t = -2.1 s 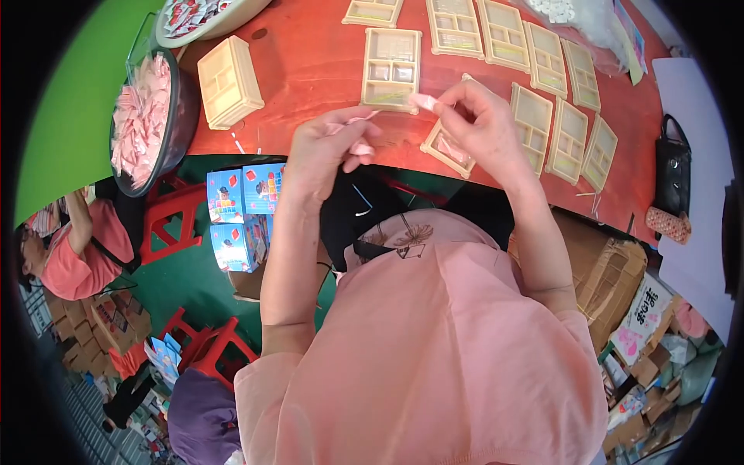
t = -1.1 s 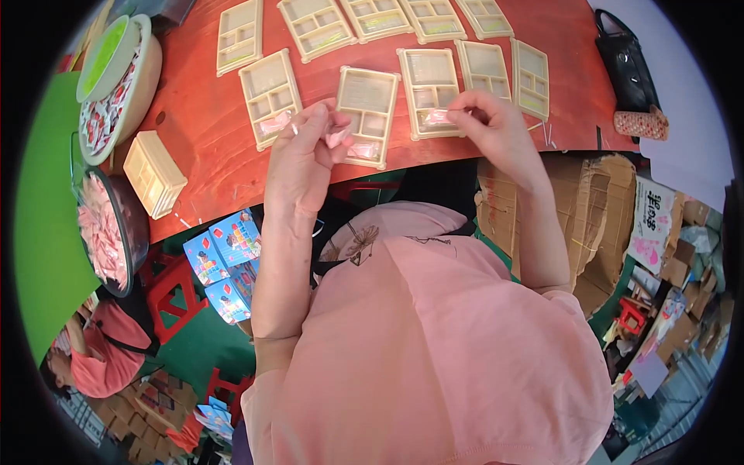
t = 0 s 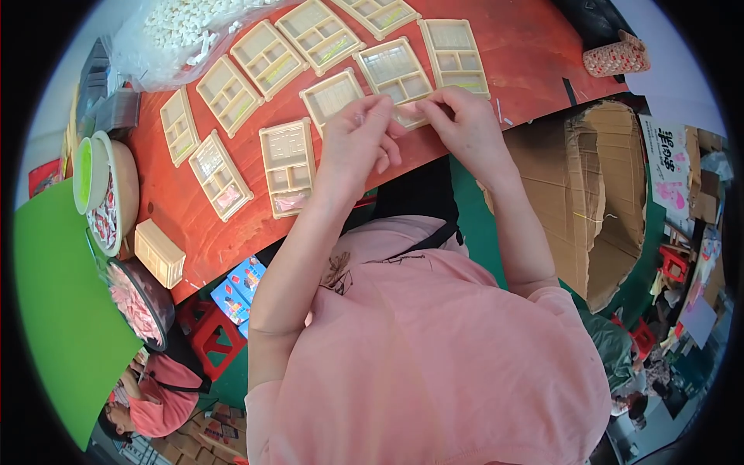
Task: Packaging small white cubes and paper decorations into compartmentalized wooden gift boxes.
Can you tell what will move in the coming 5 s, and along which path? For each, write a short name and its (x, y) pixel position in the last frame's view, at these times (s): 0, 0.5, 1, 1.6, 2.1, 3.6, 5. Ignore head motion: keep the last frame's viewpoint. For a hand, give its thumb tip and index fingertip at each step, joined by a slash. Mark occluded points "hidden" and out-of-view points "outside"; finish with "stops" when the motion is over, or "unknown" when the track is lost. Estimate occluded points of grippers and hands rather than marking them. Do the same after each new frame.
bunch of pink packets: hidden hidden hidden hidden (137, 309) (196, 170) (232, 123)
left hand: (387, 102)/(393, 105) (392, 85)/(416, 78) (296, 141)/(310, 123) (139, 288)/(130, 293) (139, 303)/(137, 302) (179, 163)/(181, 161) (225, 125)/(223, 117)
right hand: (426, 106)/(429, 103) (409, 119)/(410, 110) (465, 82)/(468, 76) (403, 75)/(395, 67) (341, 108)/(334, 104) (201, 128)/(207, 130) (235, 112)/(252, 97)

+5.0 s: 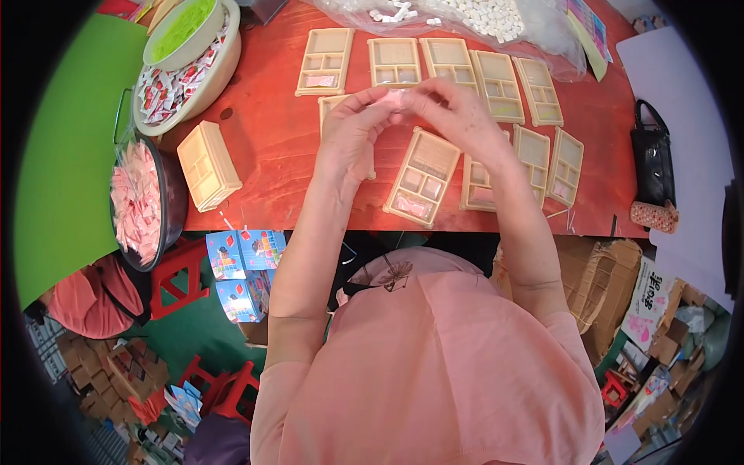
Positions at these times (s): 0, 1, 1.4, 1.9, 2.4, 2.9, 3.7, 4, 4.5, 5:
pink packet: hidden hidden hidden hidden hidden hidden (124, 187) (471, 150) (542, 113) (548, 114)
left hand: (388, 100)/(384, 90) (450, 120)/(447, 101) (434, 113)/(437, 98) (438, 210)/(420, 174) (228, 166)/(208, 161) (159, 199)/(150, 198) (139, 197)/(136, 193) (428, 151)/(436, 140) (370, 134)/(379, 121) (214, 69)/(195, 61)
right hand: (411, 98)/(420, 94) (507, 101)/(501, 99) (500, 109)/(501, 104) (493, 89)/(499, 91) (498, 112)/(496, 105) (480, 111)/(478, 108) (418, 161)/(416, 144) (449, 152)/(445, 138) (544, 110)/(547, 110) (553, 120)/(551, 113)

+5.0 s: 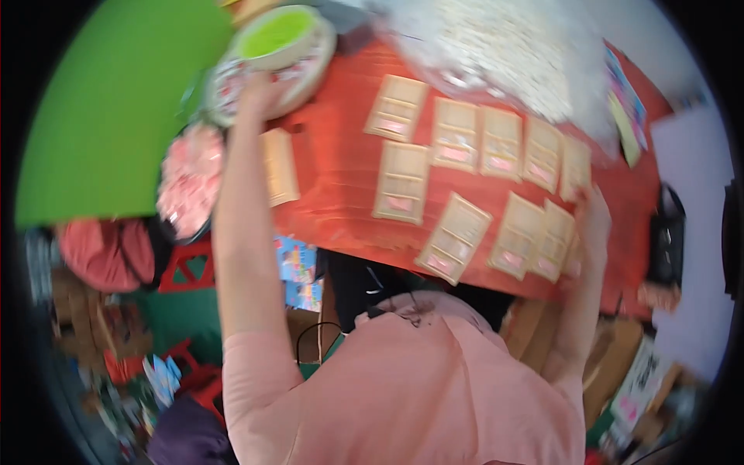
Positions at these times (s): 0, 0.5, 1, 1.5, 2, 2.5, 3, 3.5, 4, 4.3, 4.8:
bunch of strawberry sachets: hidden hidden hidden (256, 95) (403, 148) (458, 185) (501, 200) (502, 197) (484, 190) (476, 189) (466, 193)
strawberry sachet: hidden hidden hidden hidden (420, 129) (580, 195) (566, 189) (577, 197) stops
strawberry sachet: hidden hidden hidden hidden hidden hidden hidden (521, 195) (537, 170) (533, 166) (539, 168)
left hand: (302, 78)/(285, 64) (256, 75)/(252, 74) (299, 86)/(270, 75) (268, 82)/(260, 80) (402, 142)/(396, 135) (459, 179)/(455, 170) (504, 198)/(500, 186) (509, 191)/(505, 181) (491, 182)/(483, 174) (482, 180)/(473, 175) (477, 183)/(468, 177)
right hand: (585, 202)/(584, 195) (586, 207)/(580, 194) (582, 207)/(580, 195) (560, 189)/(554, 175) (447, 143)/(445, 120) (586, 195)/(585, 189) (579, 191)/(582, 189) (531, 196)/(528, 194) (555, 180)/(552, 172) (544, 188)/(537, 174) (494, 186)/(493, 181)

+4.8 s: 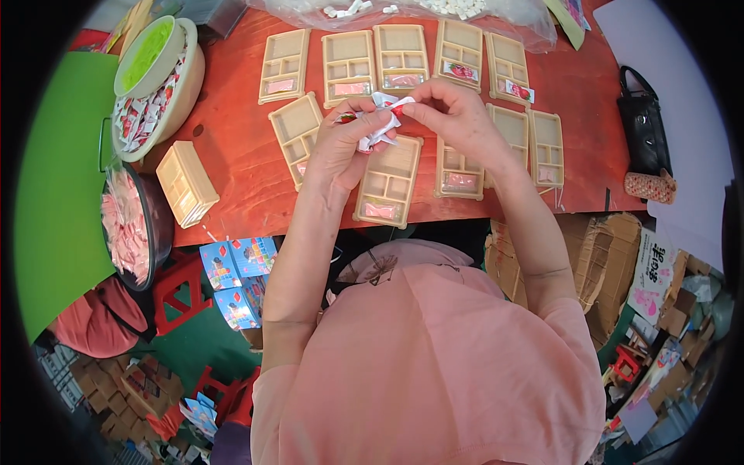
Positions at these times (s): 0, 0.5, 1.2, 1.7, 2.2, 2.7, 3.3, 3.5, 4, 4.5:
bunch of strawberry sachets: (377, 128) (345, 127) (353, 140) (295, 147) (285, 149) (260, 141) (280, 156) (291, 168) (298, 208) (302, 198)
strawberry sachet: (399, 106) (406, 79) stops
strawberry sachet: hidden (390, 114) (377, 119) (340, 89) hidden hidden hidden hidden (347, 83) (347, 83)
strawberry sachet: hidden hidden hidden hidden (295, 117) (281, 82) stops
strawberry sachet: hidden hidden hidden hidden hidden hidden (263, 137) (279, 132) (320, 164) (306, 167)
left hand: (385, 112)/(373, 109) (346, 105)/(341, 101) (357, 120)/(356, 114) (287, 131)/(294, 120) (285, 129)/(282, 119) (252, 124)/(255, 110) (270, 137)/(284, 123) (289, 137)/(301, 138) (299, 171)/(309, 167) (291, 170)/(301, 159)
right hand: (407, 108)/(406, 103) (416, 73)/(418, 66) (386, 108)/(387, 104) (356, 83)/(363, 81) (295, 117)/(301, 117) (292, 82)/(283, 76) (271, 114)/(260, 105) (275, 127)/(278, 124) (335, 161)/(347, 156) (314, 158)/(318, 152)

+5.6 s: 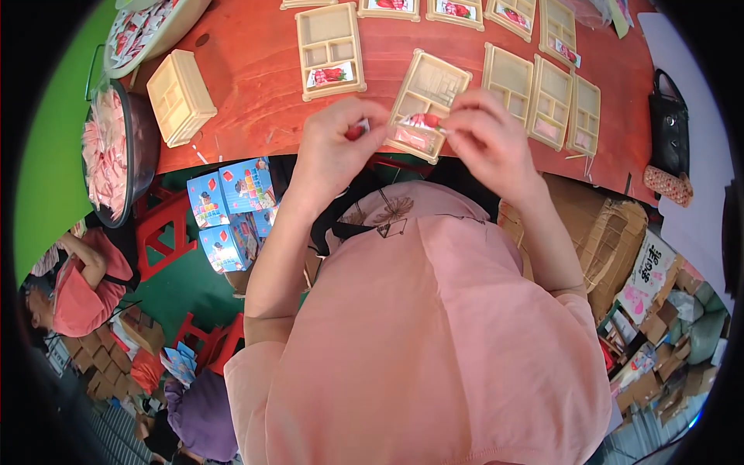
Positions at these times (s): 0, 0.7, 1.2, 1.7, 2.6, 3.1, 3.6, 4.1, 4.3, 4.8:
bunch of strawberry sachets: (357, 129) (382, 111) (401, 99) (436, 92) (453, 118) (485, 132) (492, 134) hidden hidden hidden
strawberry sachet: (422, 121) (409, 96) hidden hidden (414, 79) stops
strawberry sachet: hidden hidden hidden (439, 97) (488, 120) hidden hidden hidden hidden hidden
strawberry sachet: hidden hidden hidden hidden hidden (492, 122) (559, 131) (541, 126) hidden hidden
strawberry sachet: hidden hidden hidden hidden hidden hidden hidden (508, 123) (514, 116) (573, 126)
beige compartment tray: (427, 105) (423, 68) (409, 52) stops
left hand: (388, 129)/(388, 115) (408, 121)/(406, 107) (395, 48)/(417, 53) (411, 36)/(452, 58) (459, 71)/(473, 87) (497, 67)/(490, 60) (502, 61)/(517, 91) (487, 51)/(524, 90) (488, 45)/(533, 84) (539, 88)/(538, 103)
right hand: (448, 127)/(447, 120) (431, 130)/(420, 110) (444, 97)/(435, 84) (466, 108)/(467, 100) (508, 121)/(513, 117) (499, 110)/(503, 102) (566, 129)/(568, 125) (543, 141)/(547, 130) (547, 148)/(554, 131) (551, 139)/(562, 135)

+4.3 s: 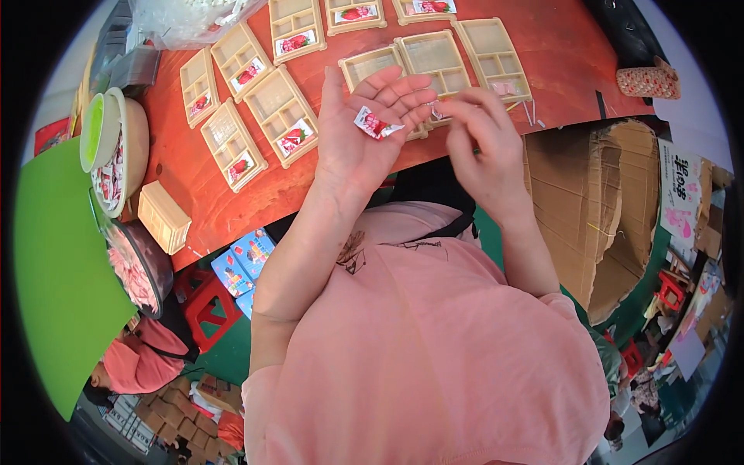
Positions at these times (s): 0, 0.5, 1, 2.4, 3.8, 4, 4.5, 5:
strawberry sachet: (431, 7) (431, 7) (431, 7) (431, 7) (404, 3) (406, 3) stops
strawberry sachet: (377, 123) (433, 94) (465, 111) (497, 85) (503, 81) stops
left hand: (330, 68)/(399, 70) (386, 77)/(411, 87) (457, 119)/(457, 105) (501, 140)/(504, 117) unknown
right hand: (449, 125)/(441, 105) (443, 115)/(446, 105) (463, 115)/(464, 106) (508, 90)/(513, 85) (396, 39)/(409, 8) (386, 31)/(388, 4) (349, 46)/(337, 23) (255, 9)/(258, 2)

